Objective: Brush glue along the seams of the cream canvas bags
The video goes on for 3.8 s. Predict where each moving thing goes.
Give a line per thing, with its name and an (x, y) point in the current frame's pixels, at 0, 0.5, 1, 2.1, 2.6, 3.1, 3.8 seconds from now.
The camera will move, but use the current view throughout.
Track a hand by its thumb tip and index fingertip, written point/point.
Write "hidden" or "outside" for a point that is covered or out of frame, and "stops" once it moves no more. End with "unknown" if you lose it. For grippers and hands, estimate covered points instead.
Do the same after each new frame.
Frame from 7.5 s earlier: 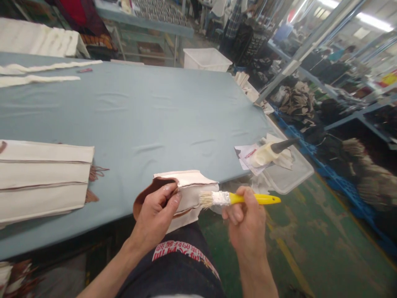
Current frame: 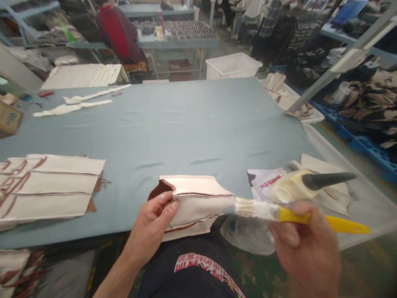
yellow-handled glue brush: (298, 216) (169, 232) (146, 222) (240, 215) (217, 217) (208, 201) (208, 232)
cream canvas bag with brown trim: (189, 207) (124, 229) (108, 230) (171, 203) (170, 199) (161, 229) (142, 266)
left hand: (183, 203)/(187, 193) (118, 218)/(144, 200) (105, 215)/(135, 203) (166, 218)/(178, 217) (170, 216)/(182, 216) (164, 221)/(179, 216) (128, 276)/(134, 295)
right hand: (311, 207)/(290, 213) (172, 249)/(166, 236) (145, 243)/(145, 222) (247, 204)/(234, 215) (228, 202)/(217, 214) (200, 195)/(199, 188) (198, 219)/(198, 207)

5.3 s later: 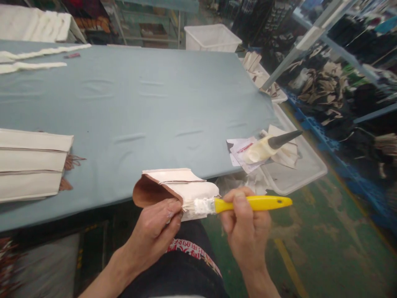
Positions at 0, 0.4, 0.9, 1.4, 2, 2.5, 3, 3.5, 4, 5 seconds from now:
yellow-handled glue brush: (237, 204) (265, 198) (302, 220) (313, 249) (296, 243) (259, 206) (272, 186) (248, 178) (244, 232) (237, 266)
cream canvas bag with brown trim: (175, 192) (208, 211) (227, 225) (246, 248) (246, 252) (240, 243) (234, 226) (197, 223) (161, 235) (160, 236)
left hand: (177, 213)/(185, 216) (205, 213)/(213, 218) (222, 214)/(223, 214) (244, 234)/(235, 217) (247, 236)/(238, 217) (243, 243)/(236, 222) (222, 248)/(229, 235) (186, 242)/(195, 253) (162, 245)/(169, 255) (163, 249)/(175, 257)
right hand: (237, 193)/(223, 208) (272, 185)/(256, 194) (312, 207)/(289, 217) (304, 247)/(289, 246) (288, 248)/(272, 244) (252, 203)/(244, 195) (274, 180)/(254, 182) (250, 173)/(234, 174) (251, 216)/(238, 224) (232, 252)/(219, 258)

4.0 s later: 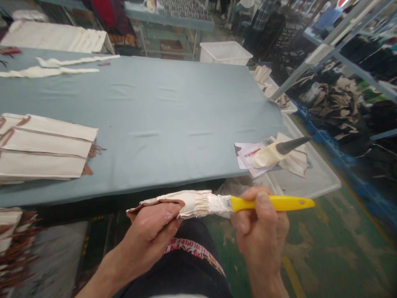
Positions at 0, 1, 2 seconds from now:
yellow-handled glue brush: (251, 204) (244, 228) (225, 206)
left hand: (177, 213)/(183, 223) (177, 218)/(187, 227) (173, 220)/(179, 234)
right hand: (258, 188)/(245, 199) (241, 215)/(228, 225) (224, 189)/(221, 204)

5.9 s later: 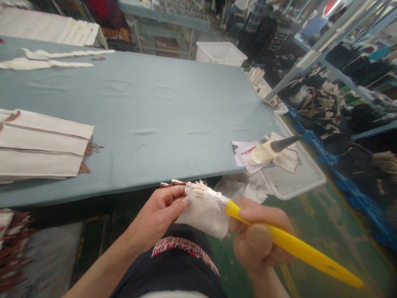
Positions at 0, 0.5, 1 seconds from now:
yellow-handled glue brush: hidden (254, 192) (232, 185)
cream canvas bag with brown trim: (195, 209) (193, 200) (195, 195)
left hand: (201, 204)/(204, 201) (197, 197)/(199, 196) (215, 193)/(214, 196)

